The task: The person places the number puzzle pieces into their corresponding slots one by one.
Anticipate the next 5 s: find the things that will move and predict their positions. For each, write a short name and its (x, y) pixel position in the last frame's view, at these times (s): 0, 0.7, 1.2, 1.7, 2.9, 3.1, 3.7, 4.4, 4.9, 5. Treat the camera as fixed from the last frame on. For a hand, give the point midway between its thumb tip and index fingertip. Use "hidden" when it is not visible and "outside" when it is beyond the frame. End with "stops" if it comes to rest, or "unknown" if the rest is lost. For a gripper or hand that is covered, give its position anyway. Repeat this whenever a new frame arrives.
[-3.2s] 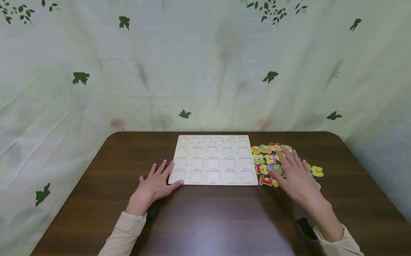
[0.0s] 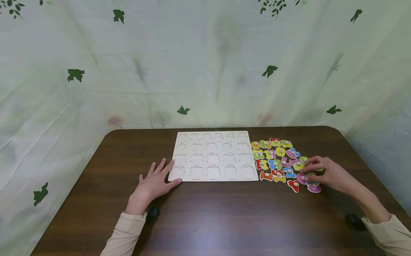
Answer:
pink number 0 puzzle piece: (302, 178) (301, 182) (300, 179) (297, 171) (257, 165) (245, 162) (214, 149) (187, 135) (181, 136) (180, 137)
right hand: (296, 177) (295, 183) (294, 179) (291, 173) (253, 167) (242, 165) (210, 151) (183, 136) (177, 137) (176, 137)

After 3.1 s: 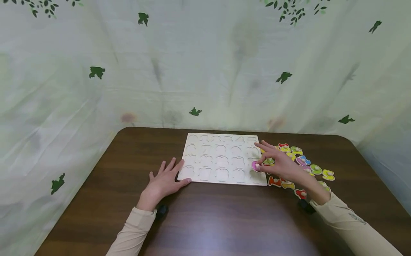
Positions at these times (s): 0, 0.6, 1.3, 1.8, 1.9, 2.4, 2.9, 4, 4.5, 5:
pink number 0 puzzle piece: (256, 166) (225, 151) (198, 136) (191, 137) stops
right hand: (251, 168) (220, 153) (194, 136) (187, 137) (187, 138) (186, 138) (193, 132) (239, 148) (262, 171) (269, 182)

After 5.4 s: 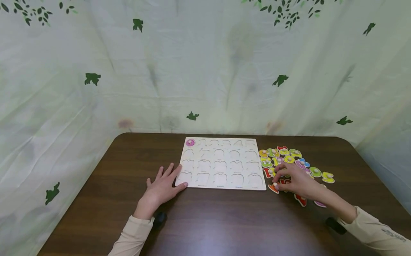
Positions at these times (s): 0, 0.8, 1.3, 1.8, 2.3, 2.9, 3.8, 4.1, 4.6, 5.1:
orange-red number 1 puzzle piece: (274, 187) (263, 174) (240, 156) (220, 144) (205, 142) (201, 143) stops
right hand: (269, 187) (255, 174) (234, 156) (215, 144) (199, 141) (195, 143) (199, 140) (208, 139) (229, 143) (255, 153)

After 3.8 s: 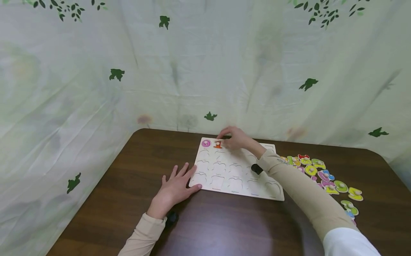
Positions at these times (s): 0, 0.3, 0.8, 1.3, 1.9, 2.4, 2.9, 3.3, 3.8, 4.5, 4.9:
blue number 2 puzzle piece: hidden hidden (322, 196) (322, 196) (322, 196) (320, 194) (320, 189) (302, 180) (268, 163) (236, 146) (230, 147)
right hand: (215, 141) (225, 141) (247, 147) (275, 160) (309, 183) (311, 192) (309, 187) (293, 179) (262, 163) (231, 147) (224, 146)

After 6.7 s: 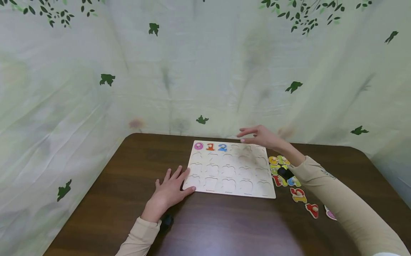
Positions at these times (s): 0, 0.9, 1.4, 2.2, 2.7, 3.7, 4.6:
green number 3 puzzle piece: (337, 202) (337, 202) (337, 202) (337, 202) (337, 201) (338, 196) (285, 166)
right hand: (234, 139) (279, 154) (305, 167) (327, 186) (328, 200) (328, 194) (277, 168)

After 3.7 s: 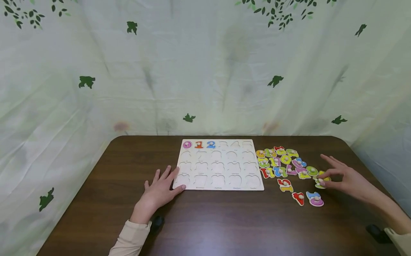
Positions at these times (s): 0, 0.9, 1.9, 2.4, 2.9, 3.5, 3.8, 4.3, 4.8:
green number 3 puzzle piece: (320, 183) (271, 158) (223, 145) stops
right hand: (312, 182) (263, 160) (219, 144) (218, 145) (221, 145) (234, 141) (246, 146) (267, 162) (289, 187)

